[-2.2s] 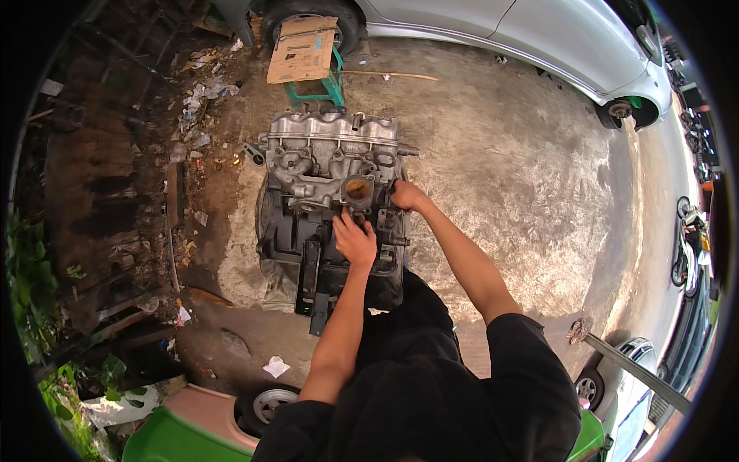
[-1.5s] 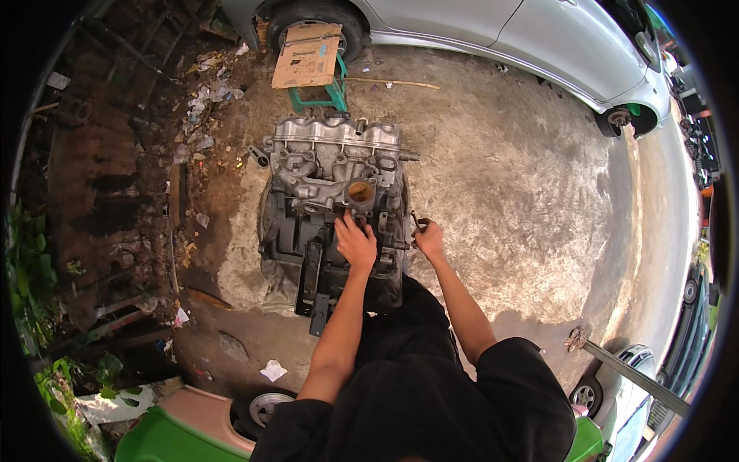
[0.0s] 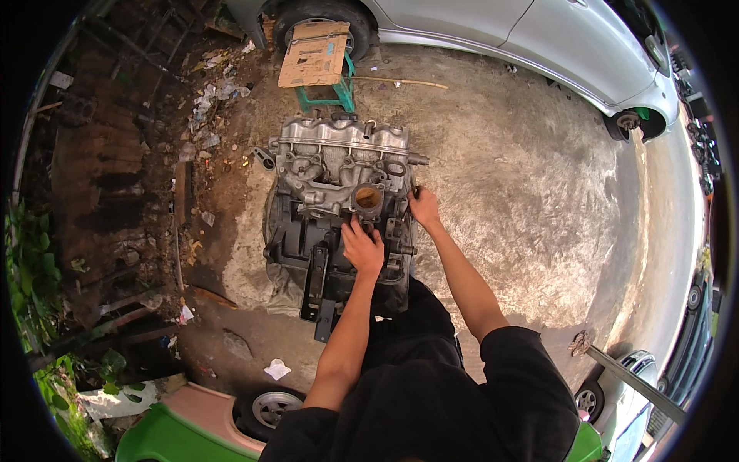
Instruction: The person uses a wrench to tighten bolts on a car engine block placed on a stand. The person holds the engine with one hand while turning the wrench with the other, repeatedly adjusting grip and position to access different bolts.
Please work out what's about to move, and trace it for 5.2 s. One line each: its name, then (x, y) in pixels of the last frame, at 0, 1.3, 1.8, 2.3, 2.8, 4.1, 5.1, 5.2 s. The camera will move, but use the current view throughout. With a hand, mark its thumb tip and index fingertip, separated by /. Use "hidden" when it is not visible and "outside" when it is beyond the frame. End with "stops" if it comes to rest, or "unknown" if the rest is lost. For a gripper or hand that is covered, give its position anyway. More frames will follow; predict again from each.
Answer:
metal socket wrench: (415, 189) (423, 212) (416, 198) (413, 193) (409, 246) (414, 191) (418, 238) (426, 238)
right hand: (407, 193)/(415, 195) (428, 204)/(426, 209) (416, 185)/(418, 192) (409, 186)/(412, 190) (403, 247)/(407, 240) (408, 189)/(416, 192) (414, 240)/(417, 233) (422, 239)/(424, 232)

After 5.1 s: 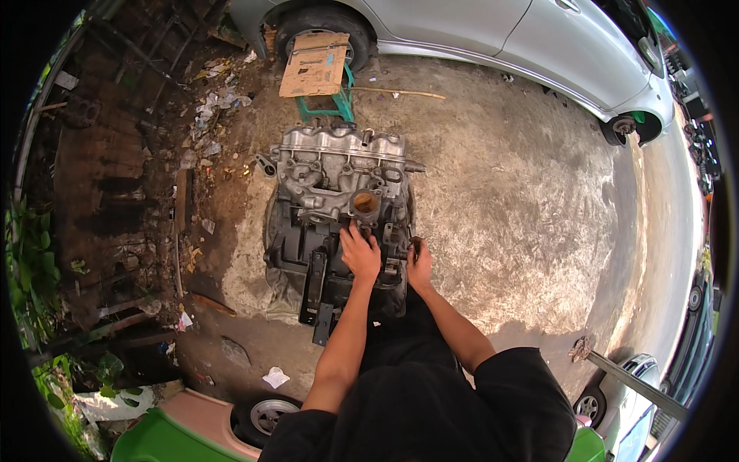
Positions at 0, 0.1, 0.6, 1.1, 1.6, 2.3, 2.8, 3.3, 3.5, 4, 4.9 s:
metal socket wrench: (416, 245) (423, 245) (429, 216) (414, 213) (411, 203) (406, 249) (426, 239) (414, 215) (413, 212) (407, 201) (433, 237)
right hand: (412, 247)/(414, 239) (419, 245)/(421, 239) (424, 212)/(424, 215) (414, 203)/(415, 210) (408, 200)/(409, 202) (403, 248)/(406, 242) (434, 232)/(429, 235) (419, 202)/(417, 209) (417, 200)/(414, 206) (406, 192)/(406, 200) (434, 233)/(433, 232)

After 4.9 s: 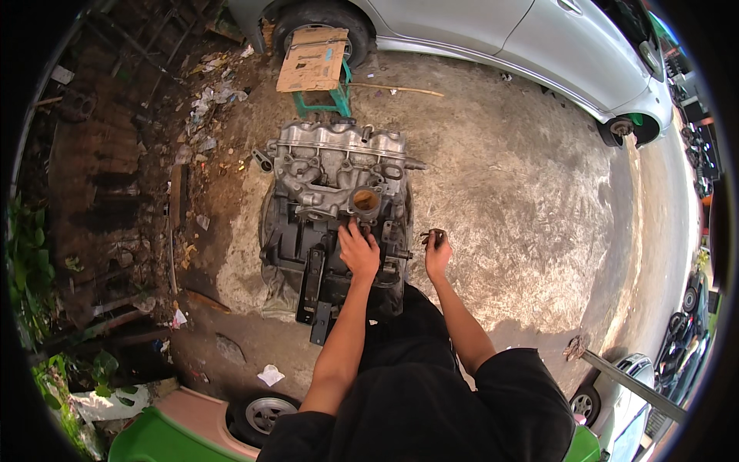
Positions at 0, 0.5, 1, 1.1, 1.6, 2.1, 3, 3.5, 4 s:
metal socket wrench: (431, 236) (412, 224) (412, 208) (411, 204) (406, 201) (403, 244) (420, 210) (411, 196) (417, 200)
right hand: (432, 231)/(431, 231) (408, 213)/(408, 220) (412, 200)/(416, 202) (408, 199)/(414, 199) (402, 196)/(410, 195) (401, 247)/(407, 238) (421, 199)/(428, 197) (404, 189)/(412, 190) (418, 193)/(422, 192)

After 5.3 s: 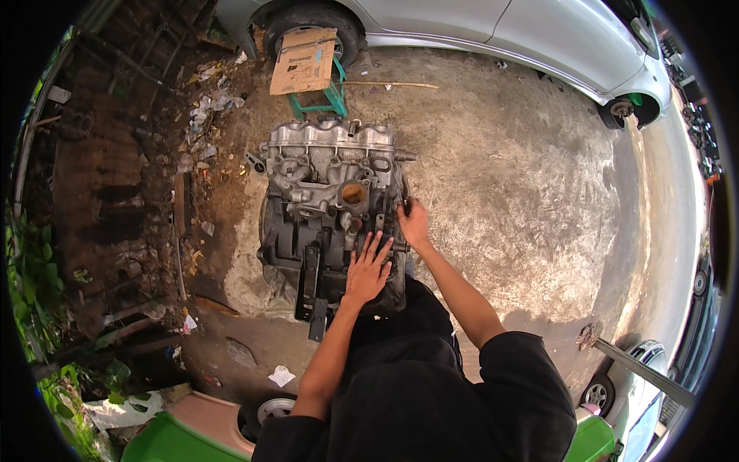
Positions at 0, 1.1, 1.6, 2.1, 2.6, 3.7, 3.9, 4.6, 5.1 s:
metal socket wrench: (405, 204) (421, 209) (407, 192) (403, 190) (404, 229) (419, 198) (415, 198) (402, 197) (402, 233)
right hand: (400, 205)/(404, 205) (421, 207)/(418, 209) (405, 186)/(408, 193) (400, 180)/(402, 190) (398, 224)/(401, 222) (415, 195)/(416, 201) (411, 191)/(411, 198) (395, 190)/(404, 194) (397, 231)/(403, 227)

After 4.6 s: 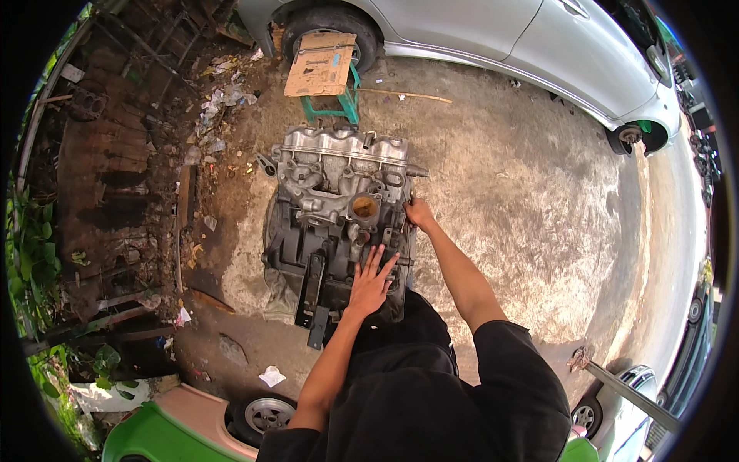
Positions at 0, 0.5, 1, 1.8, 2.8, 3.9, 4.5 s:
metal socket wrench: (409, 210) (406, 247) (434, 235) (413, 212) (408, 248) (422, 230) (412, 212)
right hand: (402, 203)/(410, 207) (401, 245)/(408, 241) (430, 234)/(431, 233) (408, 205)/(415, 211) (405, 253)/(411, 245) (426, 224)/(424, 227) (412, 195)/(413, 207)

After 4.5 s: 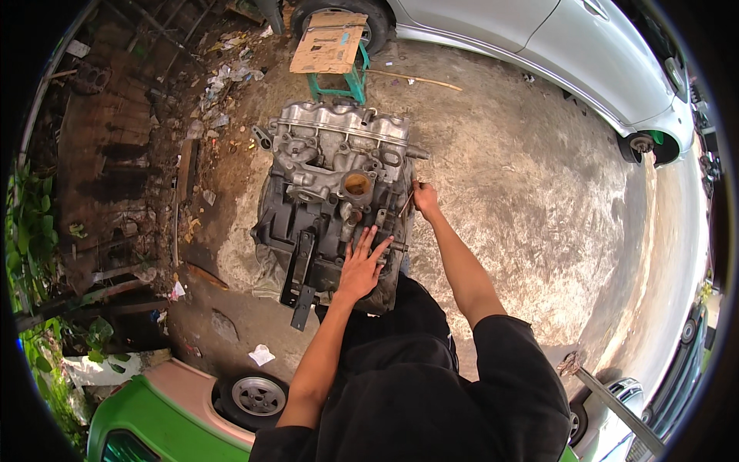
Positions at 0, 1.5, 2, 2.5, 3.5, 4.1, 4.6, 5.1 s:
metal socket wrench: (411, 196) (403, 236) (428, 232) (422, 206) (409, 194) (407, 234) stops
right hand: (413, 179)/(413, 191) (399, 235)/(403, 230) (427, 230)/(427, 228) (430, 194)/(425, 205) (405, 183)/(412, 189) (405, 238)/(408, 229) (399, 237)/(399, 226) (399, 232)/(401, 226)

